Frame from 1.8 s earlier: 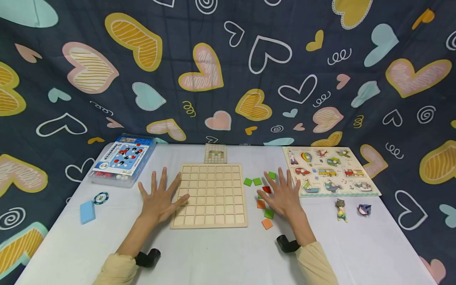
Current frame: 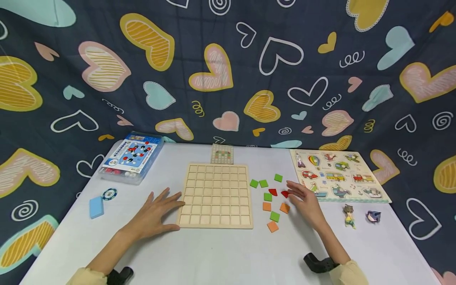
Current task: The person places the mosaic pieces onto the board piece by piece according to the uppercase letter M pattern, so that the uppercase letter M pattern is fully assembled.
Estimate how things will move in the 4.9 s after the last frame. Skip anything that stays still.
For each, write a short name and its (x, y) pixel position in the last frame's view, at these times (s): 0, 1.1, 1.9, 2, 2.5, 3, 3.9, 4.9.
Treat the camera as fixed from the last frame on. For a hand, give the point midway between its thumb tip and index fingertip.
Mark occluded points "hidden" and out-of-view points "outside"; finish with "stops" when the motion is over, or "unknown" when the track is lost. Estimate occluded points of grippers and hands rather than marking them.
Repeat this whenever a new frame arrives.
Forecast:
red quarter-circle tile: (285, 194) (282, 193) (281, 191) (280, 191) (261, 187) (235, 183) (202, 182) (200, 184)
right hand: (285, 189) (279, 190) (281, 190) (280, 190) (260, 186) (235, 181) (202, 182) (200, 183)

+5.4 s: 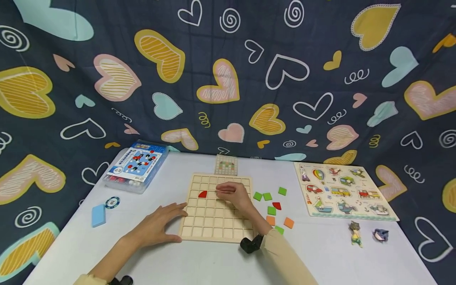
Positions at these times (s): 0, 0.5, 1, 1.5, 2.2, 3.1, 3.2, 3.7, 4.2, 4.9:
green square tile: (282, 191) (282, 191) (282, 191) (283, 190) (274, 190) (245, 189) (243, 189) (228, 190) (217, 193) (215, 194)
right hand: (215, 192) (248, 190) (280, 190) (283, 191) (276, 190) (246, 189) (243, 189) (228, 190) (218, 192) (215, 193)

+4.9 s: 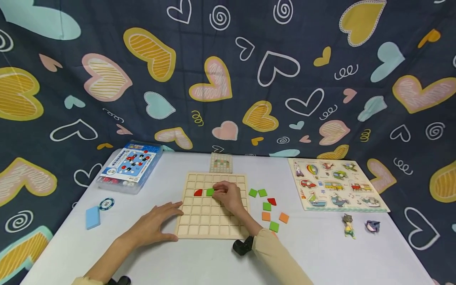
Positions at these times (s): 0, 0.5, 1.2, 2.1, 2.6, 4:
orange square tile: (284, 218) (284, 218) (284, 218) (284, 218) (284, 218) (252, 198)
right hand: (210, 191) (210, 193) (207, 192) (254, 193) (285, 218) (252, 198)

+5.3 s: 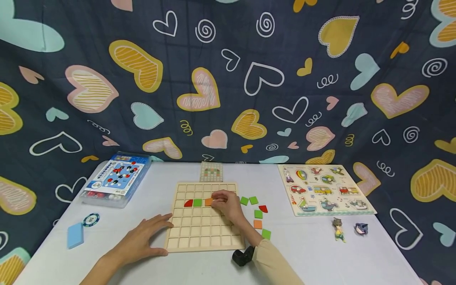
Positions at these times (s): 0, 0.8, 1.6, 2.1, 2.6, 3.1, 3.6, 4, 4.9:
green square tile: (266, 234) (266, 234) (266, 234) (266, 234) (266, 233) (267, 230) (267, 221) (254, 212) (230, 200)
right hand: (209, 200) (220, 198) (270, 209) (268, 233) (266, 233) (267, 231) (269, 221) (256, 212) (230, 199)

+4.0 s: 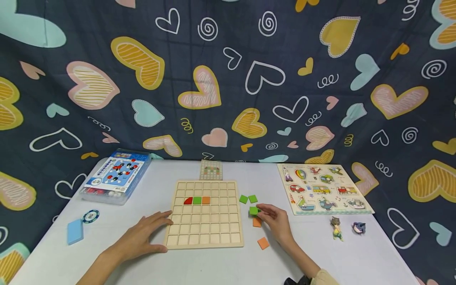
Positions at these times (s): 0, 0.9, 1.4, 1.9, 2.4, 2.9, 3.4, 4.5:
green square tile: (254, 211) (229, 198) (221, 198) (217, 199) stops
right hand: (255, 211) (230, 197) (221, 197) (217, 198) (216, 198) (225, 197) (259, 203) (258, 200)

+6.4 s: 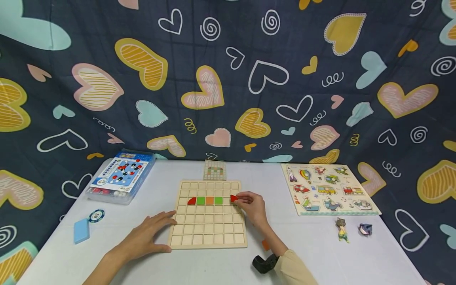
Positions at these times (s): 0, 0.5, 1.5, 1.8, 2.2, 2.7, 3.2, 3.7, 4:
green square tile: (256, 199) (256, 199) (256, 199) (256, 199) (256, 199) (256, 199) (258, 199) (253, 199) (243, 202)
right hand: (233, 199) (227, 201) (238, 198) (256, 200) (264, 202) (255, 200) (258, 198) (254, 200) (243, 202)

